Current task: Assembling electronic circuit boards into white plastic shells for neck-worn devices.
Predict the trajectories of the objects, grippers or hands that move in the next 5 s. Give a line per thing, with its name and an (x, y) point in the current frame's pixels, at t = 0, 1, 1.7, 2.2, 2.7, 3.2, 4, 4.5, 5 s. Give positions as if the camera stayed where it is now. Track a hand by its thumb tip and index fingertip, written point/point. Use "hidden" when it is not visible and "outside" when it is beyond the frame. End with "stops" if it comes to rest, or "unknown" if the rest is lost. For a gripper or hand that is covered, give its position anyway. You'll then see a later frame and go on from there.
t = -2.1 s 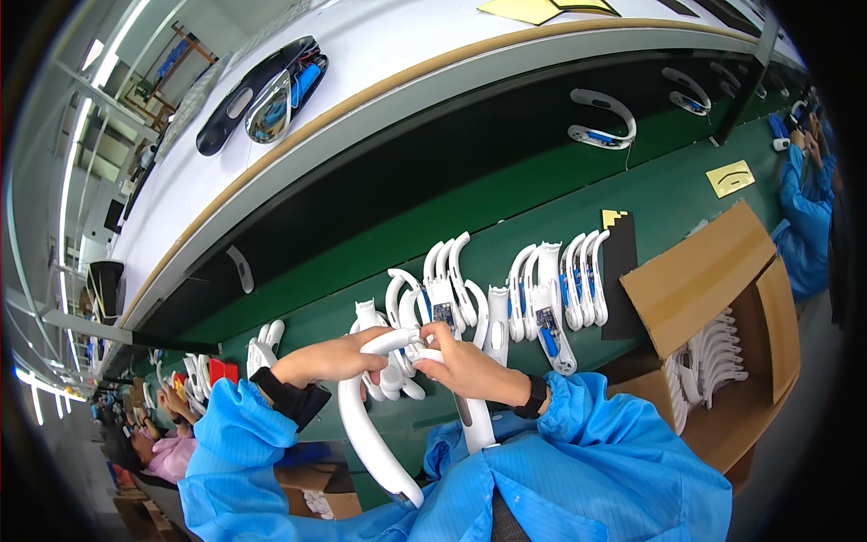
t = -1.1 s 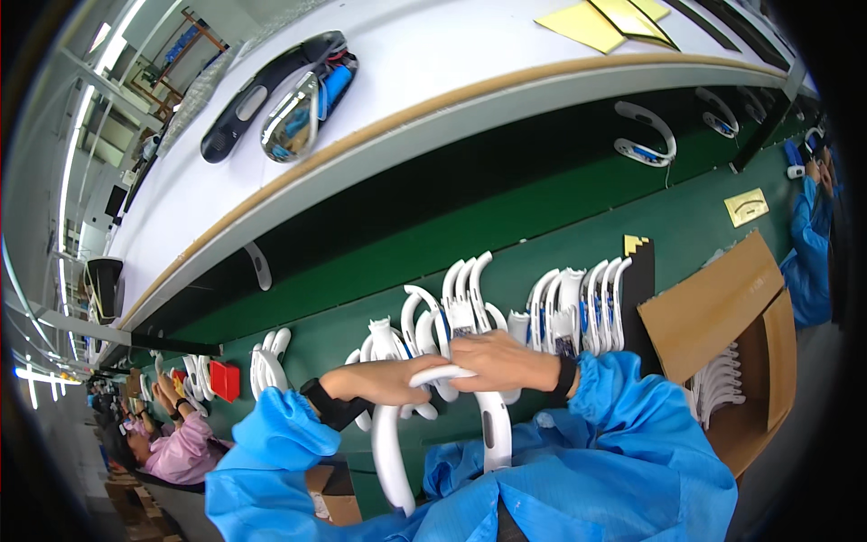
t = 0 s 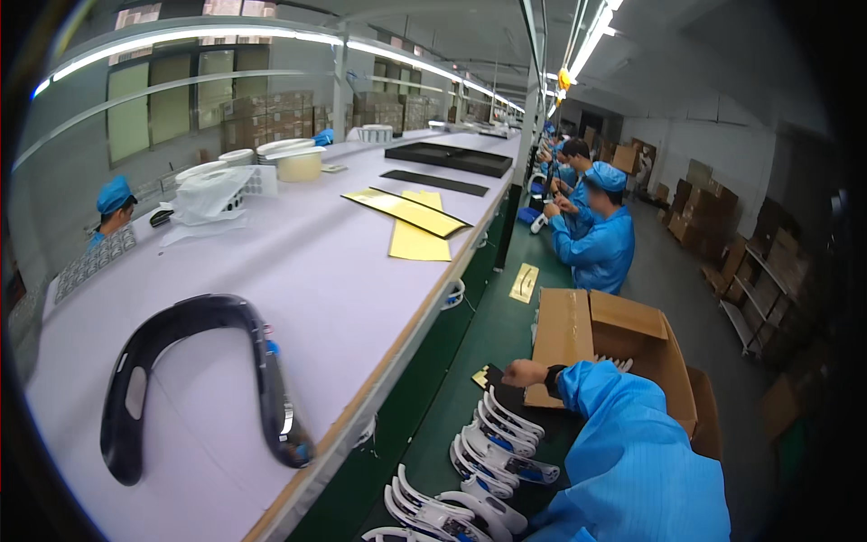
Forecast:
white shell with circuit board: hidden outside outside (475, 514) (495, 517) (495, 512) (469, 534) outside outside
left hand: outside outside outside (506, 509)/(476, 508) (528, 519)/(492, 523) (527, 516)/(486, 518) (505, 533)/(467, 536) unknown
right hand: (501, 381)/(507, 381) (487, 377)/(486, 379) (473, 380)/(468, 377) (524, 452)/(521, 447) (540, 518)/(535, 517) (537, 512)/(531, 510) (494, 524)/(462, 511) (479, 531)/(451, 530) outside

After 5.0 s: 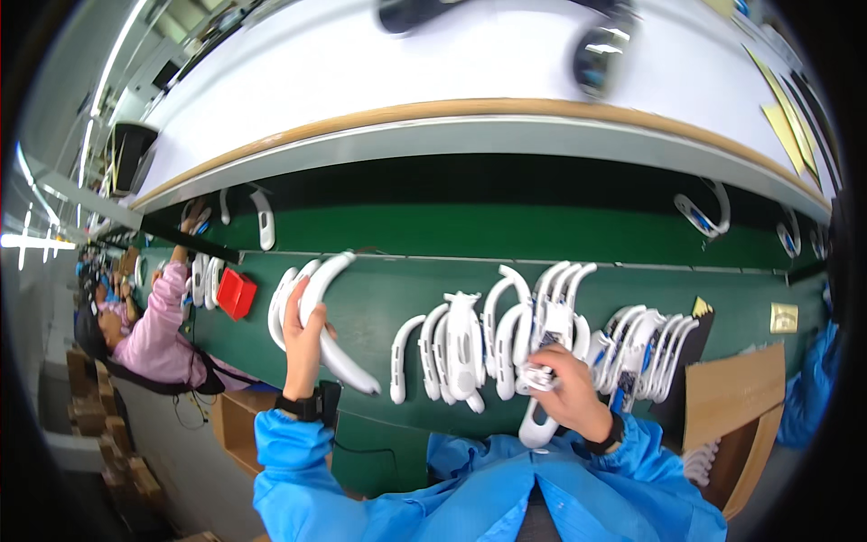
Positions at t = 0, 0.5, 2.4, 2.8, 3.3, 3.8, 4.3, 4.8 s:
white shell with circuit board: (539, 406) (602, 449) hidden hidden (580, 466) (610, 318) (637, 269) (660, 218)
white curved arm with wires: (320, 325) (466, 432) (584, 375) (594, 402) (494, 480) (584, 207) hidden hidden
white shell with circuit board: hidden (302, 227) (302, 227) (302, 227) (302, 227) (302, 227) (334, 232) (360, 233)
left hand: (321, 311)/(307, 282) (493, 389)/(502, 354) (569, 353)/(568, 346) (581, 369)/(587, 365) (533, 389)/(539, 388) (489, 320)/(482, 301) (341, 236)/(325, 232) (354, 234)/(363, 235)
right hand: (525, 389)/(531, 355) (545, 389)/(558, 341) (554, 372)/(543, 361) (566, 363)/(556, 350) (540, 420)/(540, 398) (623, 258)/(628, 264) (653, 238)/(651, 243) (691, 324)/(692, 319)

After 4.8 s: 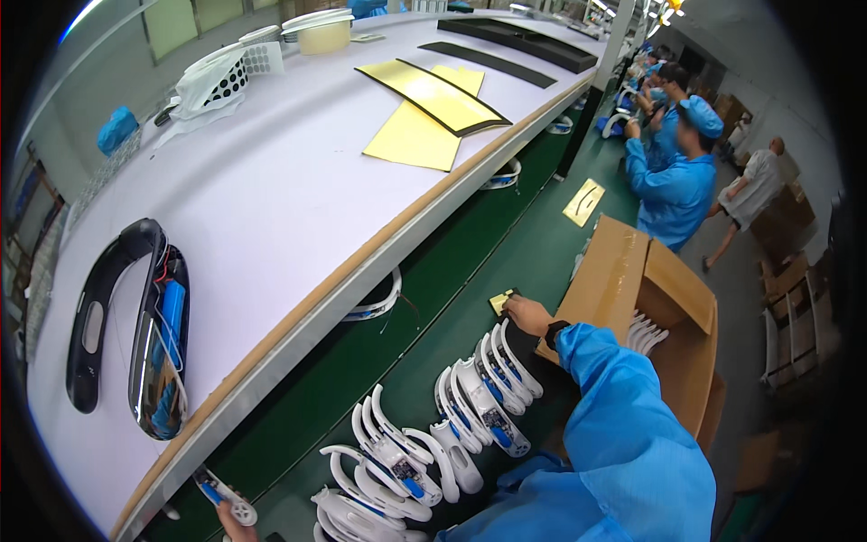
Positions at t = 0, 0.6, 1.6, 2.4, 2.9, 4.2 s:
white shell with circuit board: (224, 496) (372, 511) outside (415, 491) (429, 509) outside
left hand: (221, 500)/(227, 493) (388, 510)/(375, 499) (454, 538)/(418, 536) (263, 534)/(243, 541) outside outside
right hand: (511, 315)/(508, 310) (494, 307)/(494, 304) outside (389, 452)/(377, 430) (411, 481)/(402, 445) (421, 538)/(389, 516)

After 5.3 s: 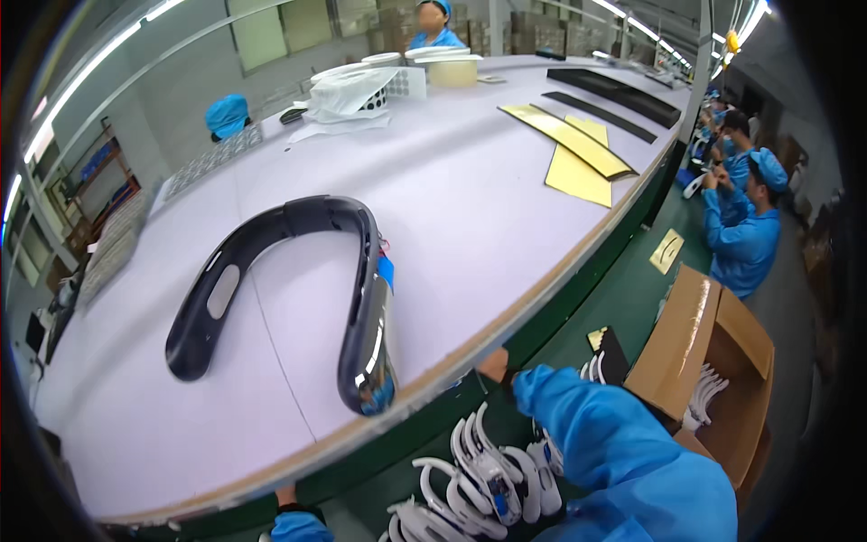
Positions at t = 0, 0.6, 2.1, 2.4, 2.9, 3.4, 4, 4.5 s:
white shell with circuit board: hidden (291, 459) (544, 510) (547, 510) (546, 498) (509, 518) outside outside
white curved arm with wires: outside outside outside outside outside outside (252, 527) outside
left hand: (282, 456)/(269, 452) (286, 452)/(287, 445) (555, 522)/(527, 506) (556, 522)/(533, 509) (542, 509)/(519, 481) outside (294, 531)/(288, 527) outside
right hand: (469, 351)/(477, 356) (611, 348)/(608, 346) (568, 530)/(565, 524) (566, 528)/(565, 522) (527, 489)/(521, 440) (543, 469)/(526, 456) (498, 528)/(478, 504) outside/(478, 538)

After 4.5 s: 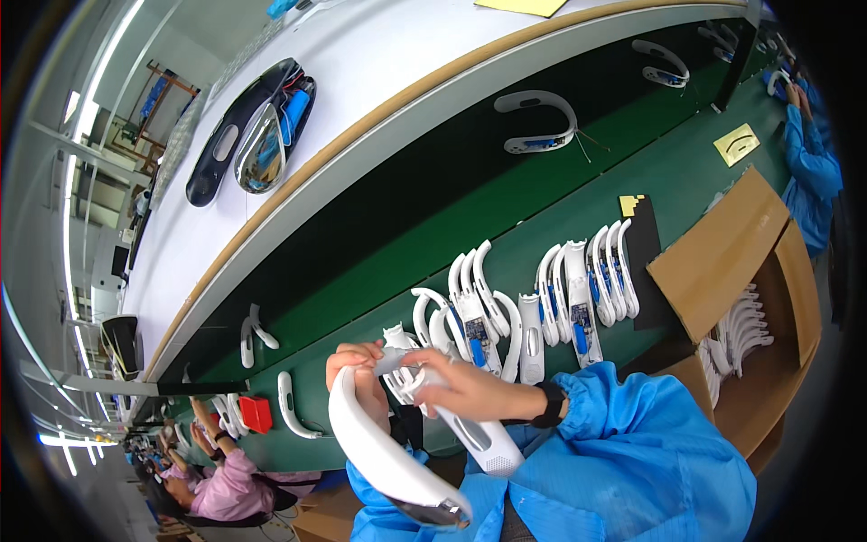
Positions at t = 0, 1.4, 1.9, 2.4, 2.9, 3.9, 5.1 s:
white shell with circuit board: (471, 427) (459, 353) (455, 226) (445, 202) stops
white curved arm with wires: (379, 454) (389, 336) (412, 269) (435, 201) (457, 141) stops
white shell with circuit board: hidden (248, 332) (287, 321) (304, 315) (339, 331) (438, 325) (334, 356)
left hand: (366, 367)/(362, 361) (419, 325)/(416, 304) (315, 316)/(305, 328) (310, 318)/(313, 311) (325, 348)/(347, 325) (497, 361)/(470, 322) (462, 365)/(435, 339)
right hand: (417, 400)/(402, 371) (466, 295)/(473, 286) (511, 195)/(521, 201) (640, 208)/(641, 209) (639, 214)/(637, 214) (501, 359)/(499, 350) (446, 373)/(442, 312)

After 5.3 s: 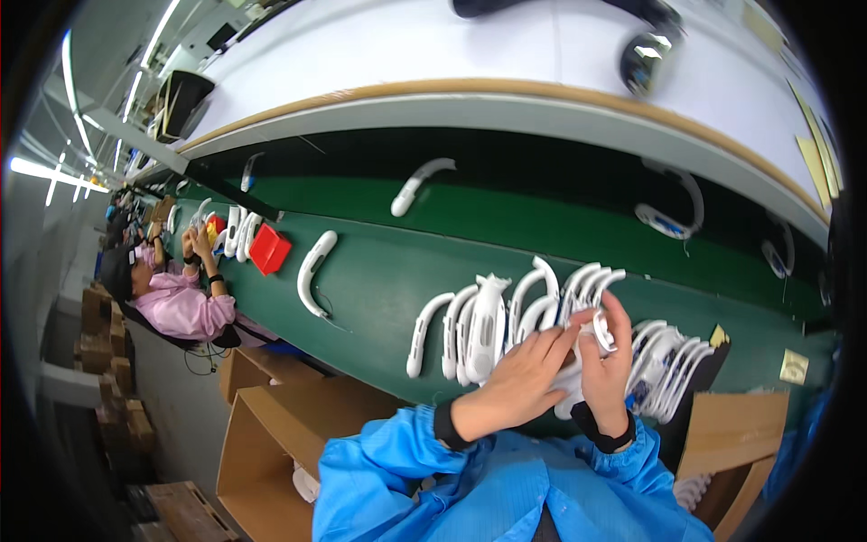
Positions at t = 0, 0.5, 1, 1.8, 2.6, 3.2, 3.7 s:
white shell with circuit board: (585, 359) (531, 281) (596, 361) (599, 485) (612, 483) (669, 313) hidden
white curved arm with wires: (310, 271) (303, 268) (325, 244) (534, 466) (520, 480) (579, 221) hidden
white shell with circuit board: (415, 184) (415, 184) (415, 184) (415, 184) (415, 184) (515, 194) hidden
left hand: (562, 372)/(569, 328) (312, 297)/(291, 294) (332, 273)/(336, 278) (567, 377)/(563, 355) (578, 390)/(573, 380) (520, 230)/(516, 197) (516, 208)/(511, 202)
right hand: (580, 338)/(607, 292) (573, 341)/(579, 313) (550, 362)/(553, 338) (538, 397)/(567, 344) (556, 398)/(557, 371) (629, 271)/(638, 277) (670, 244)/(669, 249)

